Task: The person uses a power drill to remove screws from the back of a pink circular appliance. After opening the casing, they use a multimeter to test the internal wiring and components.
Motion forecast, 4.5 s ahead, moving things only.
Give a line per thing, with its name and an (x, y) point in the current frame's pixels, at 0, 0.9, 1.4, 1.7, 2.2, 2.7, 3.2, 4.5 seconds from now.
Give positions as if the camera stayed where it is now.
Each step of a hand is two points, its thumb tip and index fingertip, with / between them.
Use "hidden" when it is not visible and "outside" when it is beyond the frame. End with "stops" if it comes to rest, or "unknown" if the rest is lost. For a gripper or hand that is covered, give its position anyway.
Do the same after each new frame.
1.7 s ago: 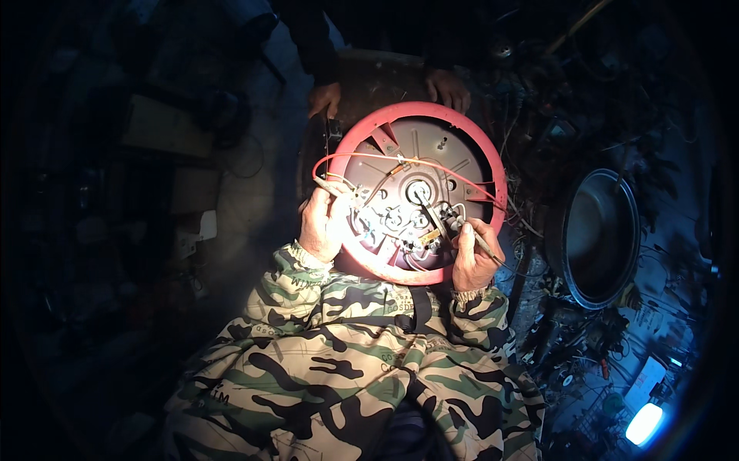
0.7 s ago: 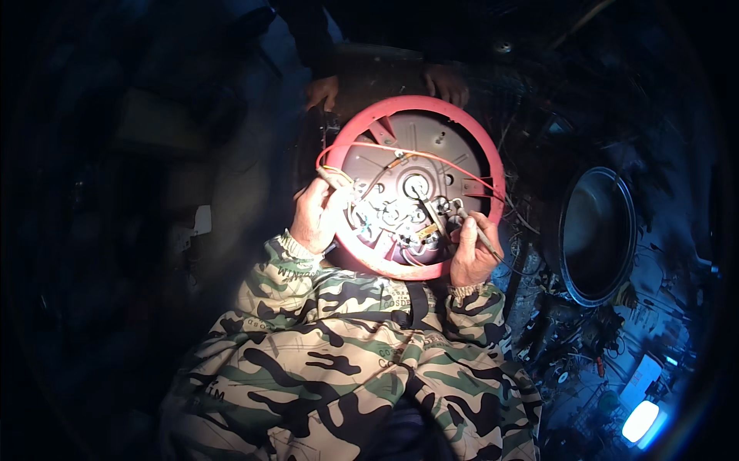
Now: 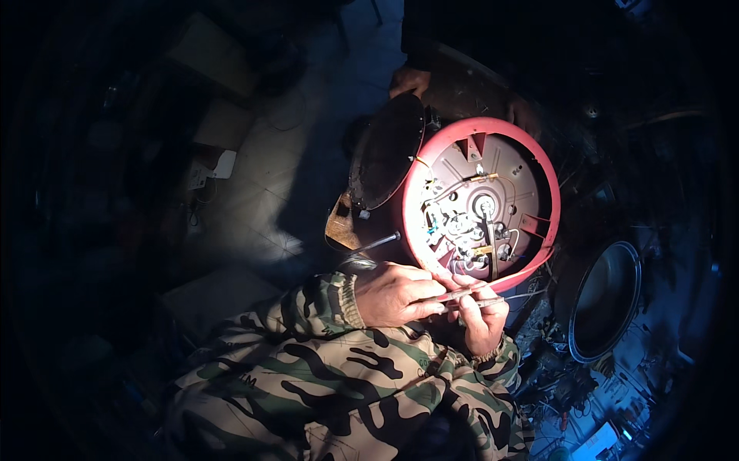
red multimeter probe: (453, 295) (471, 301) (493, 288) (503, 290) (520, 311) (506, 286) (484, 272) (488, 336)
black multimeter probe: (473, 303) (495, 304) (502, 293) (507, 297) (531, 309) (513, 286) (482, 279) (495, 344)
black power cord with plug: (372, 245) (350, 255) (248, 195) (412, 346) (394, 356) (463, 291) (504, 233) (265, 151)
left hand: (440, 311)/(442, 295) (320, 203)/(325, 199) (244, 224)/(245, 225) (317, 358)/(350, 356) (311, 354)/(337, 358) (298, 242)/(317, 248) (478, 264)/(486, 220) (259, 136)/(281, 115)
right hand: (460, 296)/(455, 283) (503, 290)/(493, 288) (507, 277)/(488, 279) (538, 289)/(472, 271) (540, 276)/(526, 287) (493, 267)/(488, 269) (455, 266)/(452, 264) (530, 313)/(502, 317)

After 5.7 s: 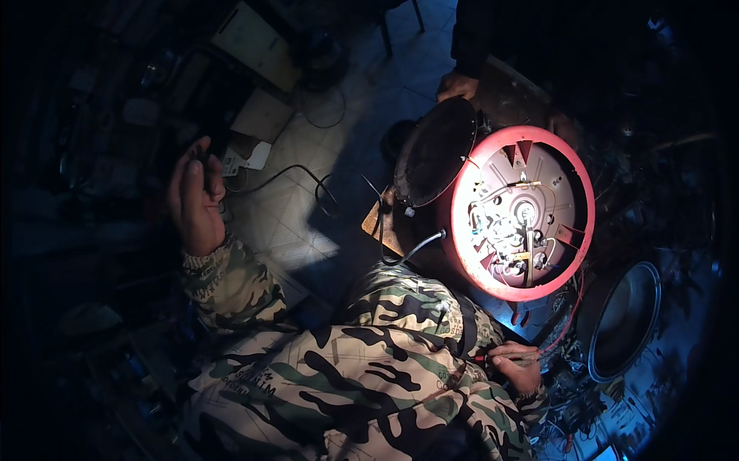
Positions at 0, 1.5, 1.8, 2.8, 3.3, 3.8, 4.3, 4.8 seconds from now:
red multimeter probe: (503, 357) (516, 291) (522, 292) (500, 280) (486, 269) stops
black multimeter probe: (508, 364) (512, 301) (518, 304) (500, 293) (476, 283) (475, 277) (481, 278) (483, 277)
black power cord with plug: (208, 167) (475, 274) (475, 278) (465, 273) (456, 254) stops
left hand: (192, 161)/(204, 137) (474, 290)/(494, 263) (471, 293)/(490, 272) (463, 284)/(471, 263) (460, 268)/(465, 251) stops
right hand: (494, 361)/(493, 355) (524, 286)/(507, 281) (518, 286)/(502, 283) (501, 296)/(484, 283) (514, 302)/(509, 303) stops

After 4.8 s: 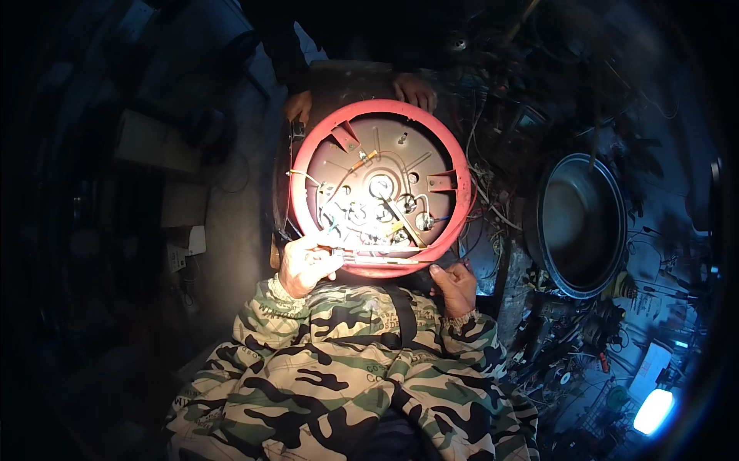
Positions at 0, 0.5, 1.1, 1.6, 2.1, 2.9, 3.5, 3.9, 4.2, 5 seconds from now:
red multimeter probe: (364, 250) (409, 297) (432, 295) (442, 291) (492, 267) (513, 269) (508, 268) (504, 270) (502, 270) (419, 274)
black multimeter probe: (379, 262) (417, 308) (435, 303) (442, 300) (492, 277) (511, 279) (507, 278) (505, 278) (501, 279) (426, 278)
black power cord with plug: (331, 252) (361, 310) (377, 309) (370, 304) (219, 270) (264, 273) (278, 273) (283, 270) stops
left hand: (334, 260)/(340, 244) (373, 317)/(375, 299) (394, 319)/(397, 299) (390, 314)/(383, 291) (261, 274)/(245, 253) (287, 271)/(285, 270) (282, 268)/(282, 265) (271, 257)/(274, 257) (280, 245)/(283, 246) (379, 300)/(366, 263)
right hand: (433, 268)/(437, 273) (437, 321)/(440, 292) (429, 297)/(412, 291) (446, 283)/(428, 289) (501, 249)/(484, 248) (529, 242)/(506, 248) (522, 241)/(501, 250) (518, 243)/(498, 251) (519, 244)/(497, 252) (395, 282)/(403, 285)

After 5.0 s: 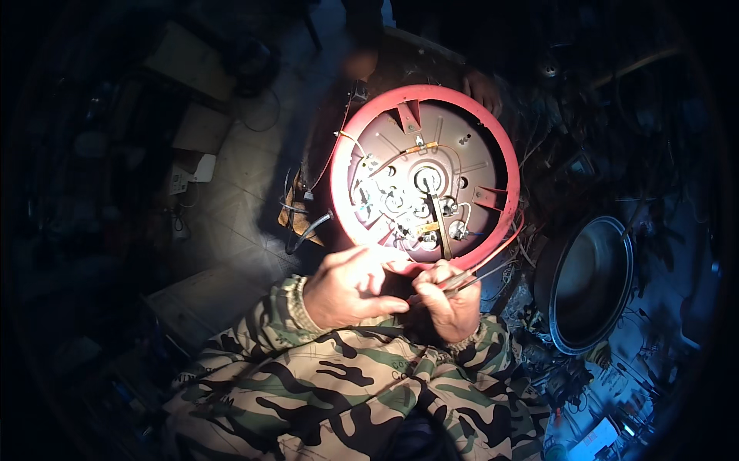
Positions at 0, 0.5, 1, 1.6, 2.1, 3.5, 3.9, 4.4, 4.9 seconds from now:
red multimeter probe: (445, 285) (382, 276) (313, 165) (332, 171) (333, 166) stops
black multimeter probe: (450, 290) (436, 303) (439, 274) (406, 245) (407, 245) (405, 252) stops
left hand: (398, 300)/(398, 258) (377, 282)/(386, 263) (337, 161)/(334, 160) (342, 172)/(345, 166) (347, 171)/(346, 170) stops
right hand: (418, 286)/(425, 290) (400, 303)/(409, 295) (416, 264)/(420, 251) (396, 239)/(397, 220) (398, 238)/(397, 221) (392, 240)/(391, 224) stops

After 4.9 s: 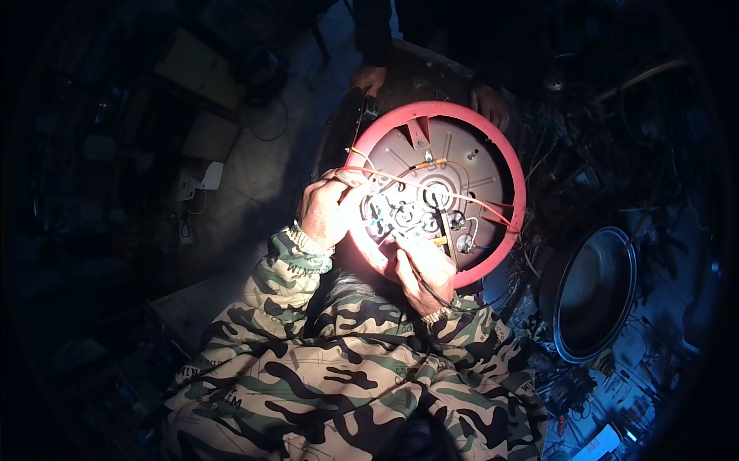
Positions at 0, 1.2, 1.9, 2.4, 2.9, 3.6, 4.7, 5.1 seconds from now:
black multimeter probe: (411, 262) (382, 299) (394, 284) (419, 280) (421, 280) (435, 270) (478, 260) (492, 269)
right hand: (403, 253)/(401, 238) (376, 305)/(374, 296) (390, 294)/(387, 278) (409, 272)/(408, 262) (411, 269)/(408, 257) (427, 259)/(429, 247) (468, 243)/(473, 234) (482, 255)/(478, 248)

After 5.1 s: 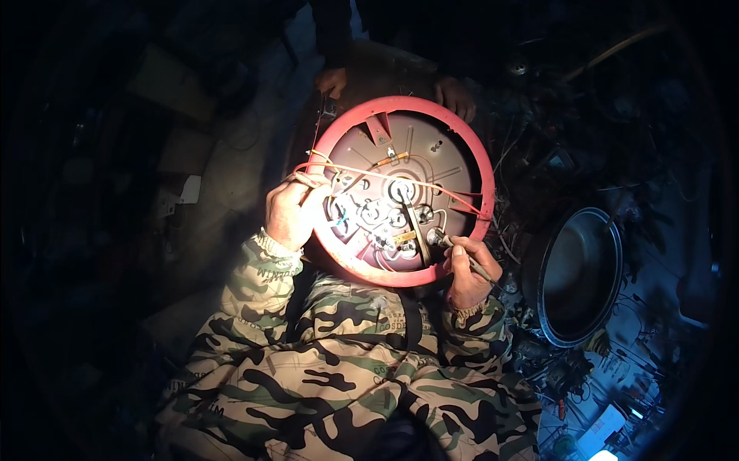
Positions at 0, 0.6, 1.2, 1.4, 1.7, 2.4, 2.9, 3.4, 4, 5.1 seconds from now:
red multimeter probe: (312, 180) (314, 181) (315, 180) (315, 180) (308, 180) (323, 187) (324, 187) (323, 188) (325, 188) (318, 185)
black multimeter probe: (469, 260) (460, 269) (460, 268) (461, 268) (460, 267) (460, 267) (386, 261) (384, 257) (385, 257) (425, 287)
right hand: (457, 247)/(453, 240) (445, 259)/(444, 249) stops

